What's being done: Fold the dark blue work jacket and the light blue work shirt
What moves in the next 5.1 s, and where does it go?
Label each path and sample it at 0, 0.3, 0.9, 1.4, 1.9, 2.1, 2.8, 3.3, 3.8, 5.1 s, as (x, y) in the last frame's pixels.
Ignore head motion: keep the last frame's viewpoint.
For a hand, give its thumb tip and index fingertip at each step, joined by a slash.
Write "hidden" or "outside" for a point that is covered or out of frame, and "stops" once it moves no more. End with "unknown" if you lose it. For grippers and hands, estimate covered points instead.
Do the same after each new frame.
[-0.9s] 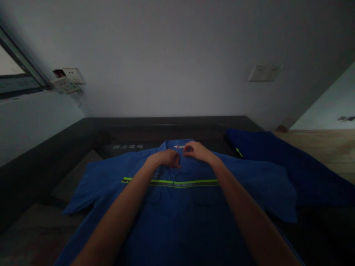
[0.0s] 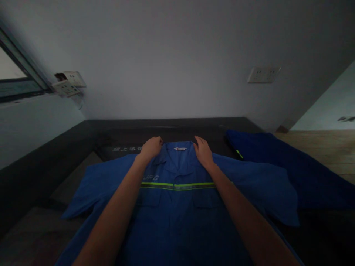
left hand: (163, 144)/(163, 144) (173, 149)/(172, 142) (193, 161)/(194, 151) (193, 161)/(192, 151) (193, 161)/(192, 151) (193, 160)/(192, 151) (164, 155)/(164, 145) (166, 155)/(167, 147) (169, 154)/(167, 145) (128, 157)/(128, 156)
right hand: (195, 144)/(194, 137) (196, 148)/(191, 144) (192, 143)/(190, 146) (192, 142)/(189, 141) (188, 141)/(191, 136) (189, 136)/(193, 132) (170, 148)/(168, 144) (172, 145)/(171, 139) (185, 153)/(189, 145) (214, 153)/(214, 153)

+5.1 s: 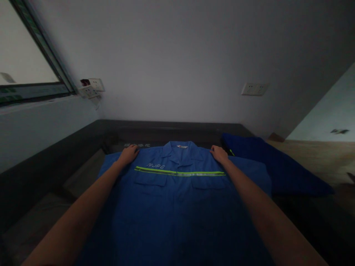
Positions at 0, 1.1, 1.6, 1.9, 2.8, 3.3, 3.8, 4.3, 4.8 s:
light blue work shirt: (175, 205) (171, 195) (171, 195) (171, 195) (170, 196) (169, 196) (165, 198) (168, 200) (169, 198)
left hand: (139, 150)/(138, 150) (152, 157)/(152, 150) (154, 162)/(155, 153) (146, 157)/(148, 152) (103, 160)/(100, 156) (104, 164)/(100, 166) (125, 152)/(125, 150) (138, 176)/(142, 166) (116, 183)/(124, 174)
right hand: (211, 151)/(211, 151) (194, 152)/(195, 146) (191, 159)/(192, 152) (193, 157)/(193, 151) (157, 165)/(158, 154) (121, 172)/(136, 157) (133, 161)/(136, 152) (151, 156)/(152, 147) (152, 157)/(148, 151)

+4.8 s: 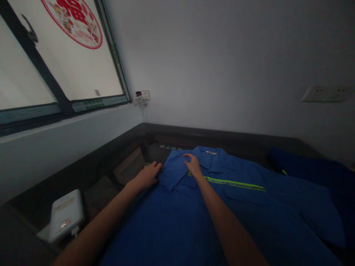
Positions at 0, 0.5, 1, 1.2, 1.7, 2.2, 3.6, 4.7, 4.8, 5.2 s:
light blue work shirt: (202, 209) (202, 210) (201, 207) (201, 205) (202, 207) (200, 209) (217, 213) (209, 207) stops
left hand: (155, 179)/(162, 172) (149, 181)/(160, 179) (171, 160)/(176, 156) (175, 159)/(177, 154) (165, 153)/(167, 149) (152, 180)/(154, 173) (165, 185)/(167, 172) (345, 204)/(323, 186) (345, 205)/(320, 186) (323, 189)/(311, 181)
right hand: (186, 162)/(183, 155) (186, 163)/(182, 161) (170, 175)/(176, 165) (165, 187)/(175, 166) (163, 194)/(175, 167) (171, 157)/(170, 155) (187, 168)/(187, 162) (337, 235)/(345, 249) (335, 237)/(344, 248) (339, 239)/(340, 241)

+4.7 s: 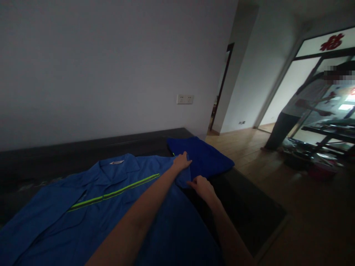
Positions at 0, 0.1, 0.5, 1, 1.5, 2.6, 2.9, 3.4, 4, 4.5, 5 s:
light blue work shirt: (114, 228) (114, 228) (113, 231) (115, 235) (114, 241) (111, 235) (111, 232) (110, 232) (111, 233) stops
left hand: (193, 161)/(187, 155) (193, 161)/(186, 155) (186, 157)/(182, 155) (165, 146)/(168, 143) (152, 151)/(157, 148) (159, 158)/(156, 160) (157, 158)/(156, 161) (160, 157)/(158, 159) (156, 158)/(156, 155) (155, 181)/(157, 170) (155, 178)/(157, 168)
right hand: (188, 182)/(193, 187) (188, 184)/(192, 187) (188, 184)/(190, 185) (181, 173)/(184, 169) (176, 174)/(171, 172) (167, 187)/(161, 191) (169, 190)/(162, 194) (163, 194)/(161, 196) (159, 200)/(156, 193) (163, 200)/(162, 187) (162, 202)/(161, 190)

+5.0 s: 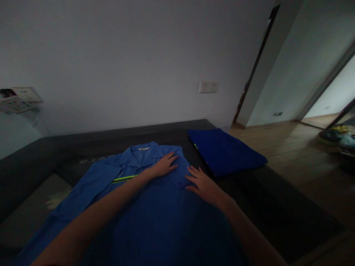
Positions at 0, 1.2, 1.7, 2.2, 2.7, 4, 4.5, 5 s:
left hand: (178, 166)/(179, 157) (183, 161)/(184, 154) (185, 163)/(186, 155) (183, 159)/(183, 152) (184, 159)/(184, 153) (183, 147)/(182, 147) stops
right hand: (186, 189)/(184, 177) (184, 183)/(183, 171) (179, 198)/(178, 180) (202, 172)/(198, 169) (198, 175)/(195, 174) (203, 170)/(197, 167) (195, 177)/(188, 175) (203, 170)/(196, 169)

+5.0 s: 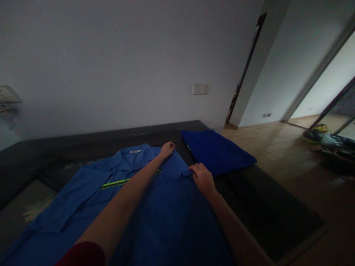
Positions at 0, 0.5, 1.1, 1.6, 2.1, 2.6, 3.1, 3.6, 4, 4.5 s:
light blue work shirt: (132, 213) (132, 213) (132, 212) (131, 213) (129, 216) (130, 218) (128, 217) (132, 215) (133, 208) (133, 197)
left hand: (174, 147)/(175, 147) (173, 151)/(172, 148) (172, 153)/(174, 148) (178, 160)/(178, 154) (179, 162)/(179, 154) (140, 154)/(143, 146) (74, 176)/(75, 177) (82, 174)/(80, 177) (82, 168)/(81, 169) (83, 162)/(82, 163)
right hand: (195, 172)/(188, 171) (187, 181)/(182, 178) (181, 190)/(180, 189) (187, 174)/(182, 168) (180, 187)/(179, 175) (182, 168)/(180, 162) (177, 155)/(180, 157) (176, 154)/(177, 154) (173, 150)/(174, 148) (170, 145)/(171, 144)

